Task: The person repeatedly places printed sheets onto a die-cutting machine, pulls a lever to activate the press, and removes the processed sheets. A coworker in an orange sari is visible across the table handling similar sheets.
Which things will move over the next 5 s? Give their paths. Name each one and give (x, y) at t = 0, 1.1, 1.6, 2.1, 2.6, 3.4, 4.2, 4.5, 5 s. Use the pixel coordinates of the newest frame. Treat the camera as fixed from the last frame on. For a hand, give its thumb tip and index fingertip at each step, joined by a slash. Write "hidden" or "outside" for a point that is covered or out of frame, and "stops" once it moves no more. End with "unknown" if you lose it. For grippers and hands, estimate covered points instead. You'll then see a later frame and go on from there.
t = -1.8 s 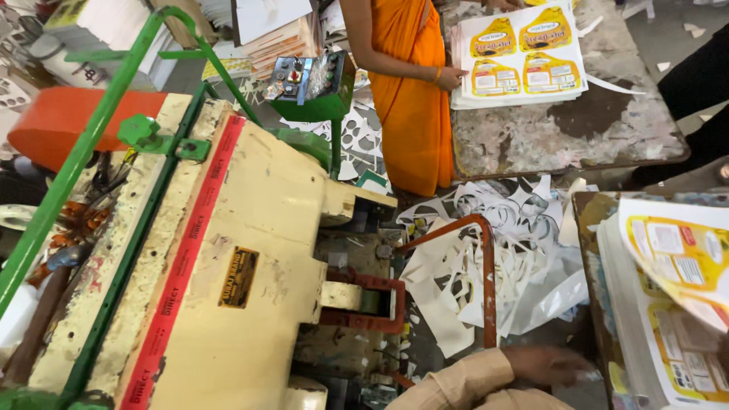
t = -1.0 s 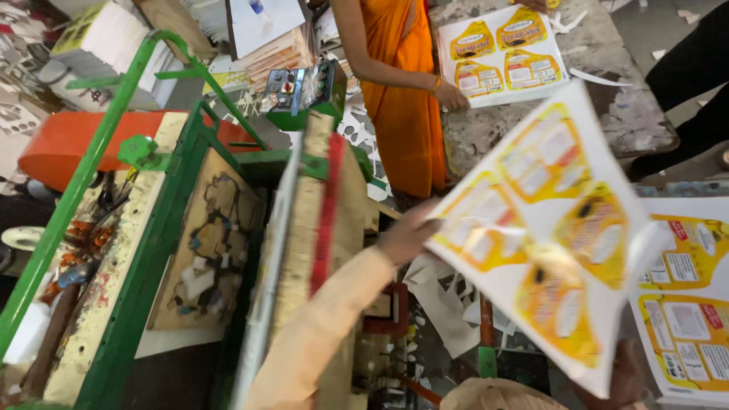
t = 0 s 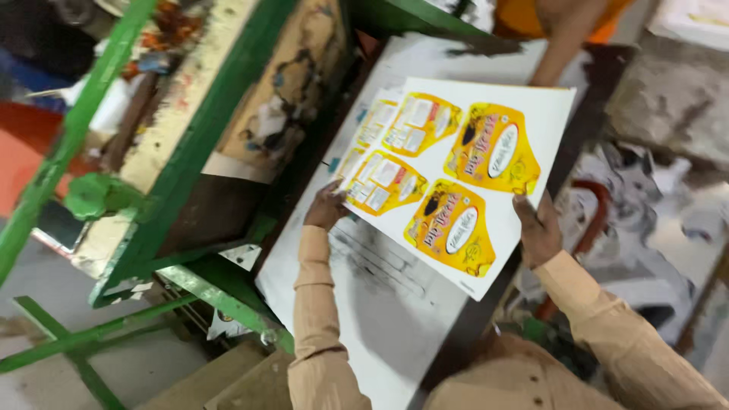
printed sheet with yellow labels: (447, 177) (411, 166) outside stops
printed sheet with yellow labels: outside outside outside outside outside outside (489, 209) (419, 162) (393, 158)
left hand: (345, 201)/(345, 190) (324, 180)/(311, 168) (525, 295)/(554, 276) (587, 364)/(604, 348) (623, 384)/(633, 381) (718, 323)/outside (366, 226)/(368, 206) (338, 190)/(337, 180) (325, 185)/(317, 183)
right hand: (515, 203)/(514, 184) (551, 343)/(554, 313) (628, 371)/(641, 352) outside outside (637, 407)/(656, 392) (572, 235)/(581, 202) (471, 181)/(479, 153) (436, 175)/(442, 156)

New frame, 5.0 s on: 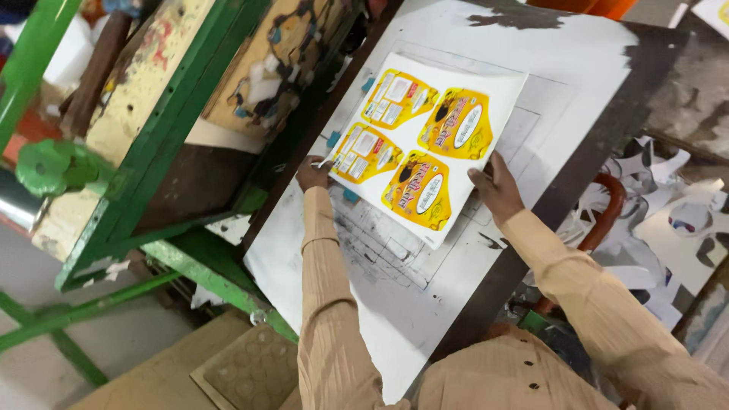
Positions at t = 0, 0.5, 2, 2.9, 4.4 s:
printed sheet with yellow labels: (419, 146) (430, 132) hidden (429, 154) hidden
printed sheet with yellow labels: outside outside outside outside (481, 158)
left hand: (332, 165)/(324, 161) (357, 134)/(335, 114) (560, 339)/(563, 325) (728, 375)/outside (371, 164)/(361, 151)
right hand: (473, 174)/(479, 151) (549, 339)/(571, 310) (539, 344)/(568, 315) outside (528, 231)/(531, 209)

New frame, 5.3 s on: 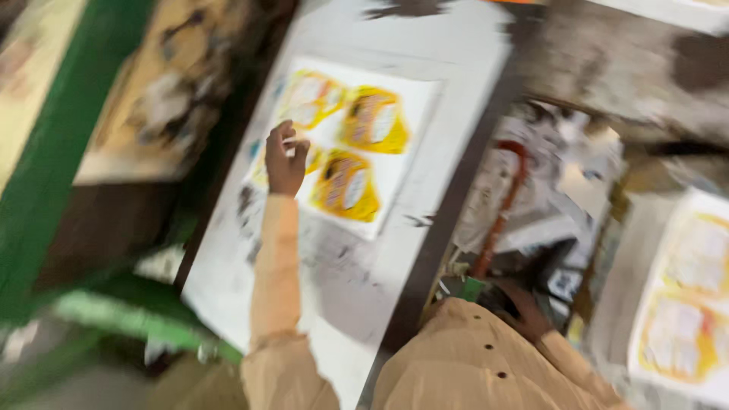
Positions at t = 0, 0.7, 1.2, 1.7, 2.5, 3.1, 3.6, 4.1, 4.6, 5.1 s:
printed sheet with yellow labels: (686, 296) (686, 296) (706, 341) (677, 307) (498, 178) (368, 101) (357, 112) (332, 121) (305, 124) (305, 124)
left hand: (306, 143)/(291, 125) (495, 304)/(510, 286) (576, 350)/(579, 345) (625, 322)/(634, 321) (360, 228)/(367, 190) (260, 150)/(257, 140) (252, 150)/(245, 145) (256, 135)/(236, 119) (467, 256)/(498, 227) (508, 306)/(527, 289)
right hand: (491, 309)/(491, 276) (634, 375)/(652, 376) (680, 386)/(684, 388) (598, 378)/(619, 371) (578, 256)/(577, 227) (389, 135)/(394, 105) (403, 164)/(402, 137) (481, 282)/(479, 253) (592, 329)/(622, 318) (647, 370)/(652, 374)

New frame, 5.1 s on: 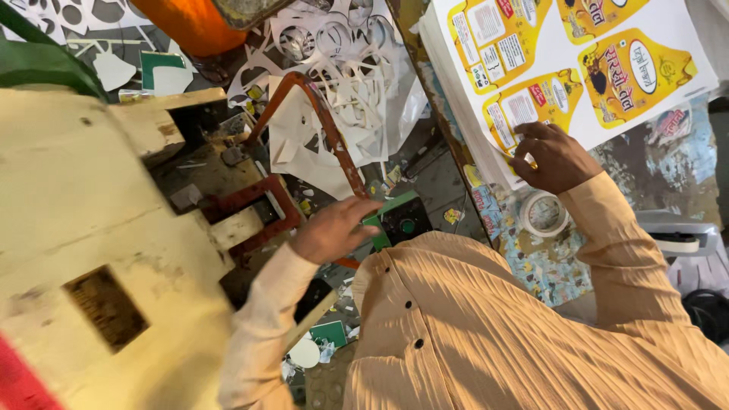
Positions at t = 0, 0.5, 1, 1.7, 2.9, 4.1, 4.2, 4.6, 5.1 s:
printed sheet with yellow labels: (569, 63) (568, 43) (484, 78) (199, 259) (110, 237) hidden hidden hidden hidden
printed sheet with yellow labels: hidden (532, 40) (532, 40) (532, 40) (532, 40) (532, 40) (532, 40) (532, 40) (511, 73)
left hand: (377, 232)/(379, 203) (459, 205)/(466, 190) (446, 124)/(448, 102) (173, 345)/(169, 304) (111, 318)/(107, 320) (352, 262)/(349, 236) (363, 249)/(363, 223) (404, 218)/(406, 203) (437, 191)/(439, 181)
right hand: (515, 162)/(522, 159) (573, 130)/(576, 133) (464, 229)/(461, 214) (336, 209)/(319, 171) (257, 218)/(234, 215) (483, 157)/(494, 140) (486, 157)/(495, 145) (489, 157)/(498, 144) (501, 159)/(483, 151)

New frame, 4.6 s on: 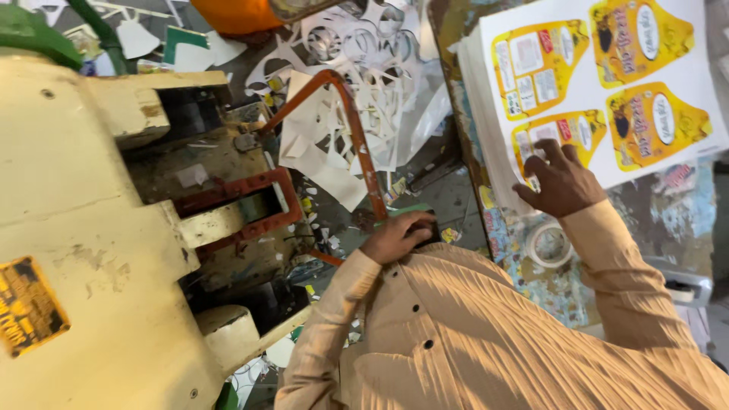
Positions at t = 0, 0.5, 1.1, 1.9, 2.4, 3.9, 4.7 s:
printed sheet with yellow labels: (598, 97) (562, 115) (482, 114) (247, 224) (110, 231) hidden hidden
printed sheet with yellow labels: hidden hidden (397, 243) (397, 243) (397, 243) (397, 243) (538, 161)
left hand: (429, 234)/(432, 220) (462, 214)/(463, 204) (530, 180)/(528, 178) (207, 295)/(206, 251) (120, 274)/(115, 279) (317, 262)/(315, 233) (464, 215)/(482, 209)
right hand: (521, 189)/(532, 178) (529, 193)/(514, 183) (516, 190)/(525, 155) (390, 200)/(383, 156) (172, 197)/(154, 176) (516, 222)/(531, 211) (501, 227)/(500, 216)

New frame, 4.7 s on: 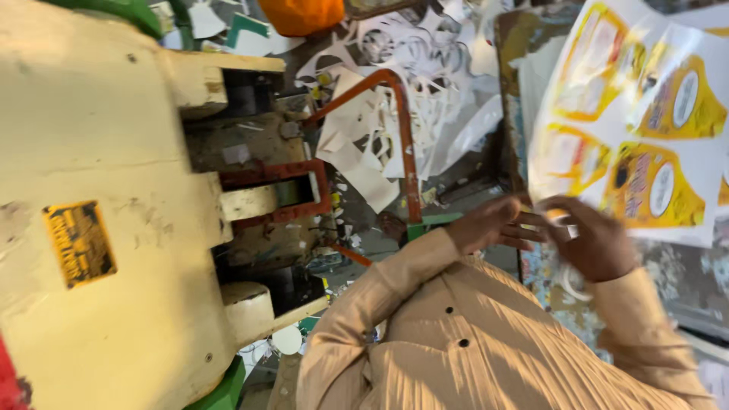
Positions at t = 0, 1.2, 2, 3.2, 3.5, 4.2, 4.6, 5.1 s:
printed sheet with yellow labels: (632, 125) (217, 160) (210, 135) hidden hidden hidden (116, 171) (116, 171)
printed sheet with yellow labels: hidden (646, 124) (646, 124) (646, 124) (646, 124) (535, 131) (368, 160) (200, 169)
left hand: (509, 212)/(528, 210) (156, 250)/(154, 227) (145, 217)/(140, 219) (333, 241)/(339, 216) (402, 234)/(409, 219) (475, 171)/(484, 153) (295, 155)/(303, 117) (144, 265)/(146, 239)
right hand: (550, 225)/(552, 213) (332, 177)/(316, 139) (311, 177)/(299, 165) (545, 218)/(562, 209) (565, 215)/(573, 213) (459, 261)/(459, 249) (419, 219)/(417, 202) (311, 180)/(304, 146)

